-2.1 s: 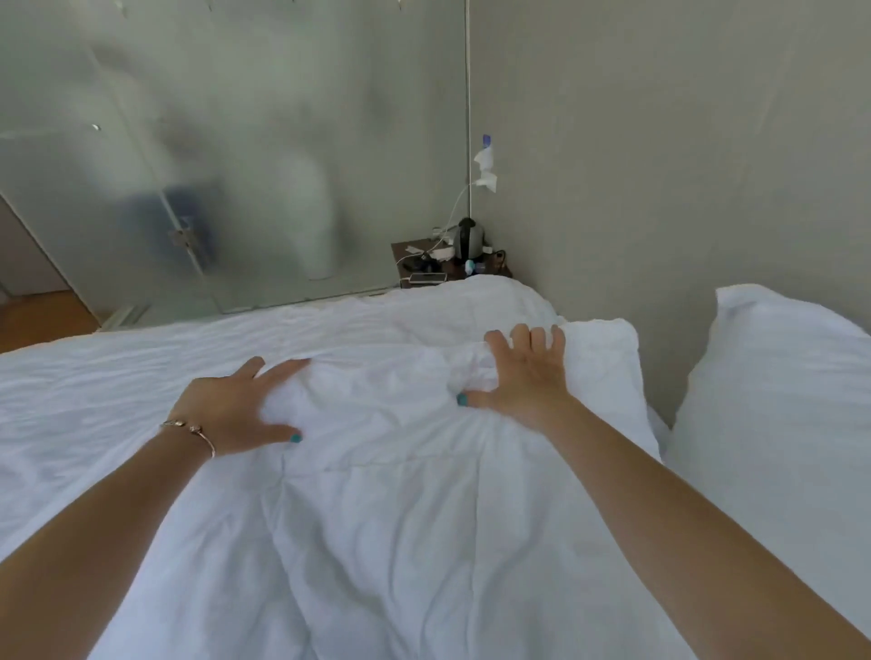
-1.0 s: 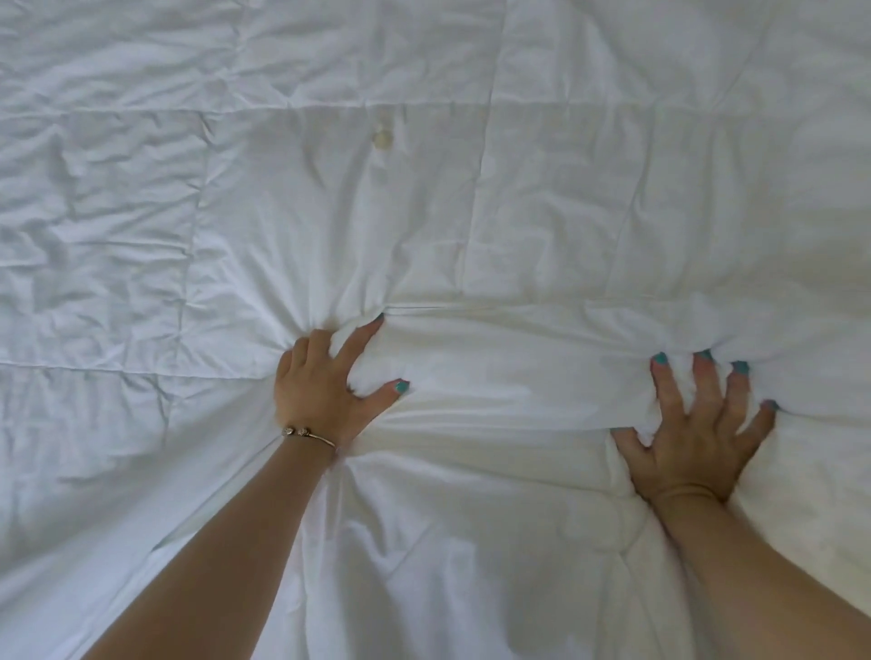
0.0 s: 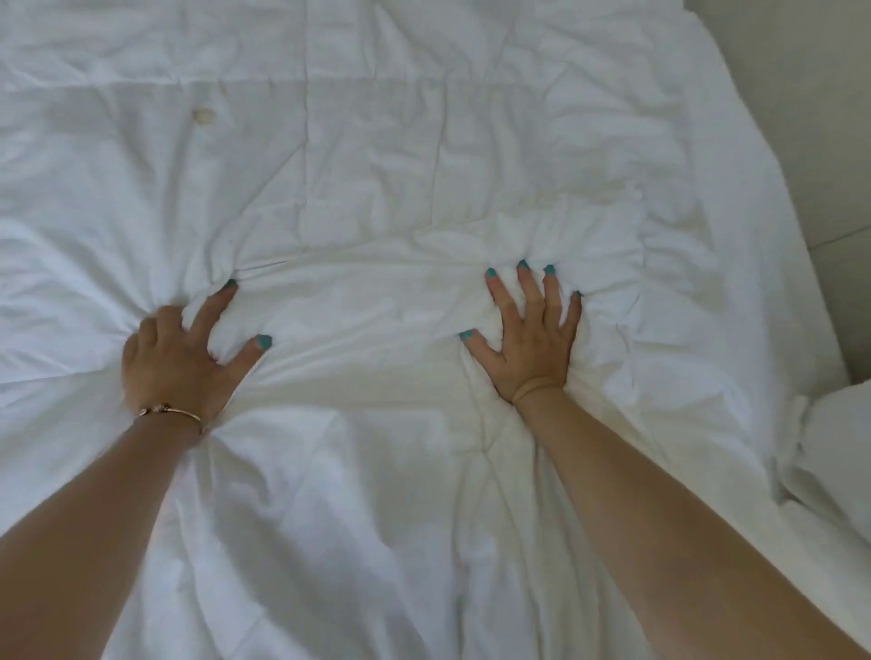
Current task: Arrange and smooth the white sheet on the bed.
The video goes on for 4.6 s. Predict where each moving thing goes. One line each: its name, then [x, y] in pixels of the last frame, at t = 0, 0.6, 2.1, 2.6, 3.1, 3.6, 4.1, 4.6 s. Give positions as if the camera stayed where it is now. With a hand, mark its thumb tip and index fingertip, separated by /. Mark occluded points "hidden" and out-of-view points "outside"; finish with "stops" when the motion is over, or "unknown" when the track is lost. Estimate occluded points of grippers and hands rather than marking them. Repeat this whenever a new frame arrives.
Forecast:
white quilted comforter: [374, 327] [353, 326] [373, 385] [365, 419] [389, 394] [153, 441] outside outside
left hand: [263, 337]/[218, 286] [165, 436]/[106, 340] outside outside outside/[484, 639] outside outside outside
right hand: [464, 329]/[491, 275] [576, 352]/[596, 266] outside outside outside outside/[470, 623] [88, 642]/[100, 502] outside

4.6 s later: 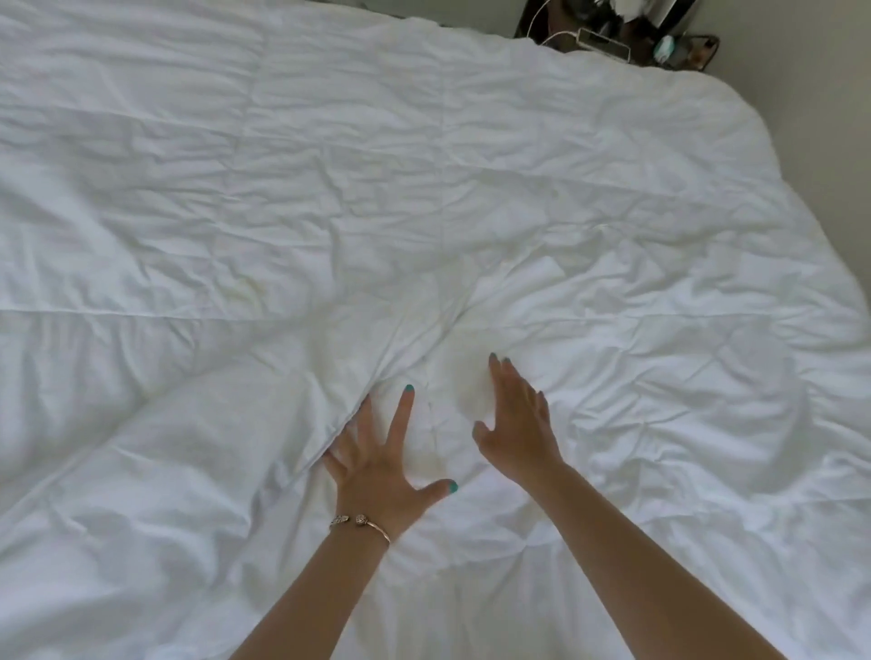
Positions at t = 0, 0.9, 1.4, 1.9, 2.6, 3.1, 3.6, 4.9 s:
white quilted comforter: [422, 333] [398, 319] [403, 290] [355, 289] [387, 301] [380, 284] [421, 261] [384, 307]
left hand: [456, 481]/[408, 389] [393, 335]/[369, 273] [377, 282]/[344, 223] [244, 299]/[198, 264] [224, 250]/[218, 227] [278, 205]/[270, 170] [451, 250]/[421, 191] [464, 536]/[426, 479]
right hand: [477, 417]/[499, 350] [463, 305]/[490, 239] [448, 283]/[467, 232] [468, 284]/[481, 231] [495, 239]/[520, 214] [488, 241]/[518, 207] [518, 231]/[517, 220] [522, 483]/[522, 445]

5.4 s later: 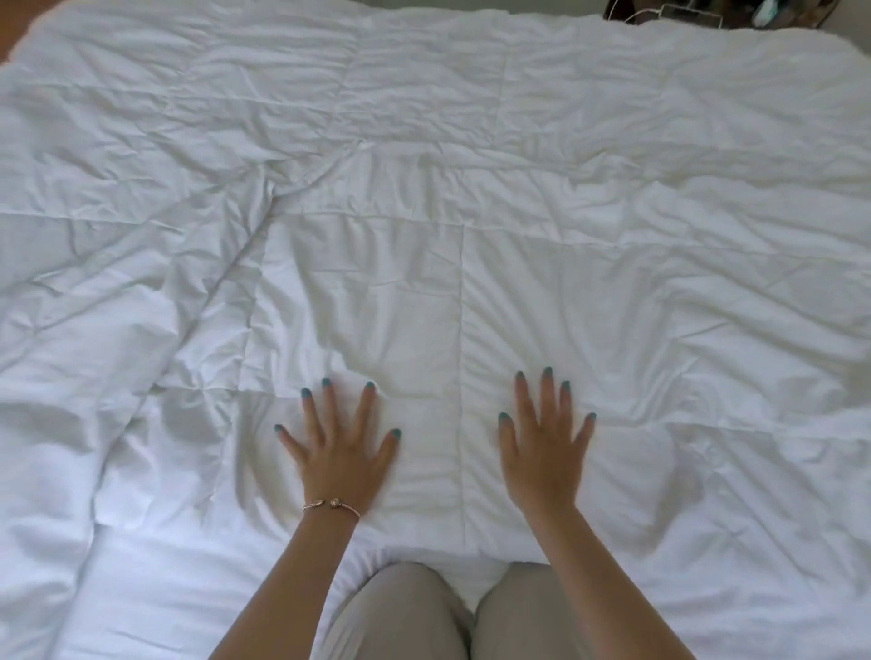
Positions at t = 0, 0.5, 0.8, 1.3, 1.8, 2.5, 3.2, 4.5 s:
white quilted comforter: [442, 286] [386, 291] [386, 291] [386, 291] [329, 291] [288, 275] [342, 254] [321, 307]
left hand: [391, 432]/[362, 390] [400, 526]/[374, 481] [430, 515]/[396, 485] [273, 356]/[247, 330] [184, 392]/[140, 330] outside [193, 213]/[178, 182] [201, 223]/[186, 194]
right hand: [509, 417]/[523, 377] [474, 494]/[481, 441] [482, 506]/[483, 460] [325, 369]/[355, 364] [164, 302]/[168, 232] [100, 194]/[92, 91] [220, 228]/[242, 179] [245, 238]/[262, 203]

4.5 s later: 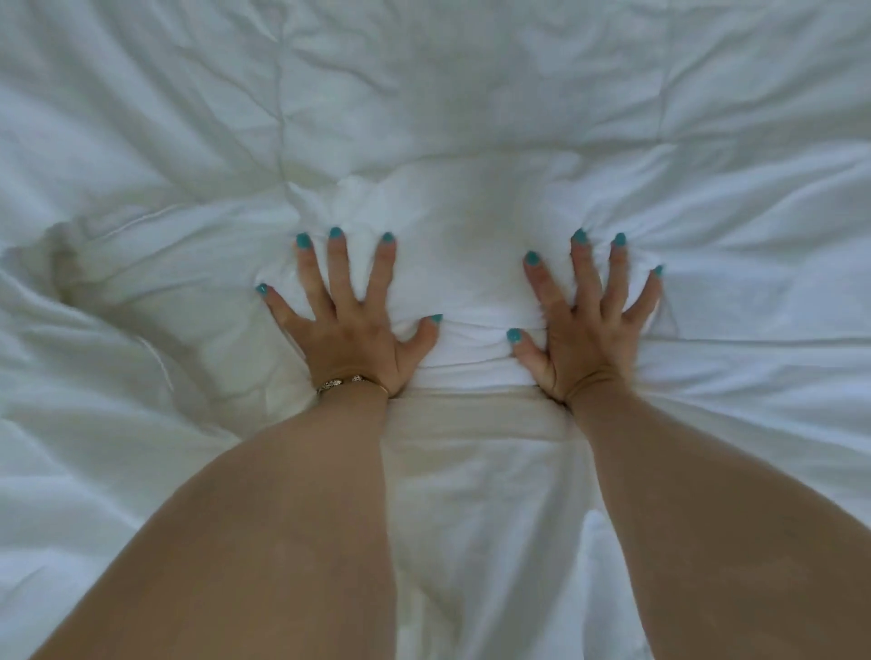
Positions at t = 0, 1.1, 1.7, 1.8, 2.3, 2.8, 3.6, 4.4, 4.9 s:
white quilted comforter: [442, 272] [451, 177] [417, 153] [425, 149] [430, 163] [448, 176] [364, 242] [398, 311] [630, 370]
left hand: [428, 302]/[378, 235] [265, 295]/[73, 218] [190, 169]/outside [272, 220]/[131, 90] [375, 368]/[297, 280] [286, 622]/[285, 450] outside outside outside
right hand: [509, 323]/[533, 248] [427, 292]/[480, 156] [460, 177]/[578, 60] [445, 230]/[518, 141] [460, 230]/[488, 154] [352, 330]/[381, 256] outside outside outside

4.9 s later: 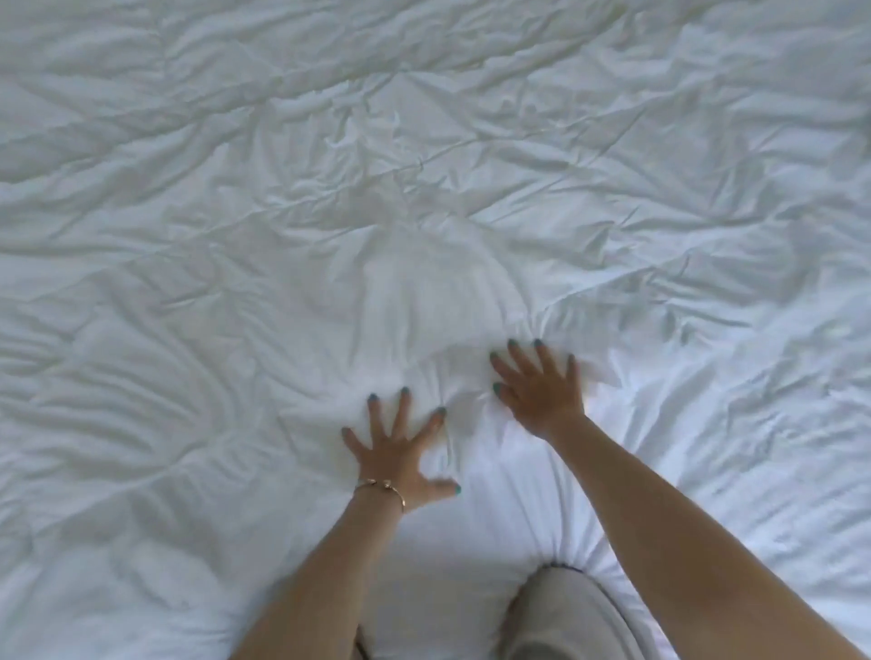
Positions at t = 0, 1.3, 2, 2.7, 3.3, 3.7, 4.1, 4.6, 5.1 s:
white quilted comforter: [422, 218] [317, 286] [259, 300] [321, 271] [439, 206] [439, 206] [439, 206] [439, 206] [604, 154]
left hand: [457, 482]/[439, 404] [218, 605]/[176, 536] outside/[14, 610] [195, 616]/[181, 590] [624, 511]/[590, 479] [611, 515]/[579, 492] [632, 444]/[613, 454] [812, 348]/[770, 322] [861, 322]/[829, 263]
right hand: [496, 381]/[495, 348] [310, 601]/[258, 544] [228, 571]/[111, 573] [358, 557]/[339, 518] [687, 437]/[655, 396] [697, 425]/[674, 398] [743, 396]/[738, 403] outside outside

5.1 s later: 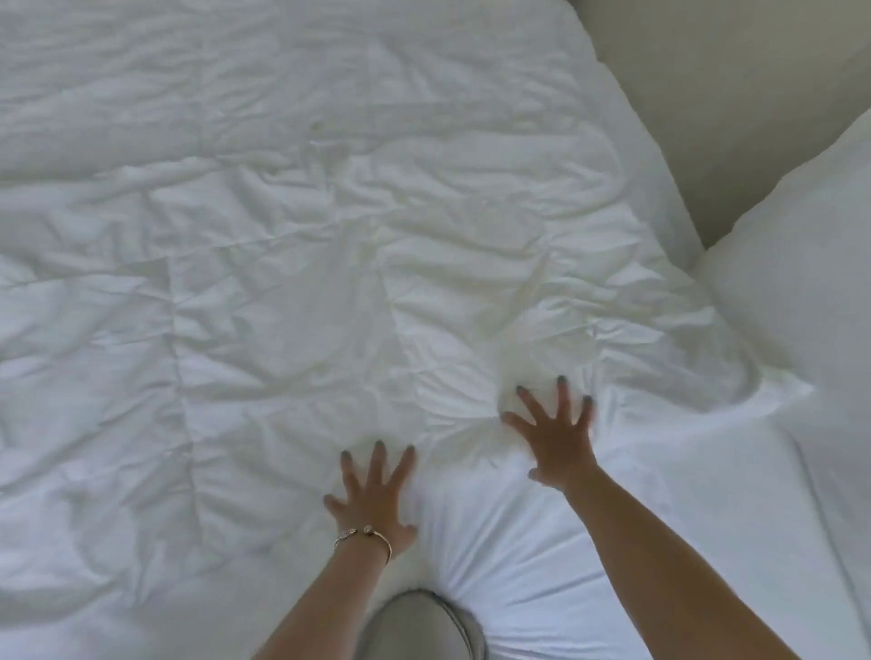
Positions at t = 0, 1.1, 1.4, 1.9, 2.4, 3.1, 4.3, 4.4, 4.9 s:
white quilted comforter: [327, 259] [430, 304] [405, 298] [427, 308] [357, 320] [403, 349] [360, 526] stops
left hand: [419, 521]/[408, 443] [440, 478]/[444, 406] [420, 486]/[433, 419] [413, 531]/[442, 474] [424, 507]/[407, 477] [419, 479]/[371, 448] outside outside outside
right hand: [535, 489]/[504, 418] [543, 453]/[511, 394] [556, 466]/[536, 399] [761, 440]/[700, 412] [611, 439]/[606, 399] [567, 434]/[575, 404] outside/[493, 621] outside/[493, 622] outside

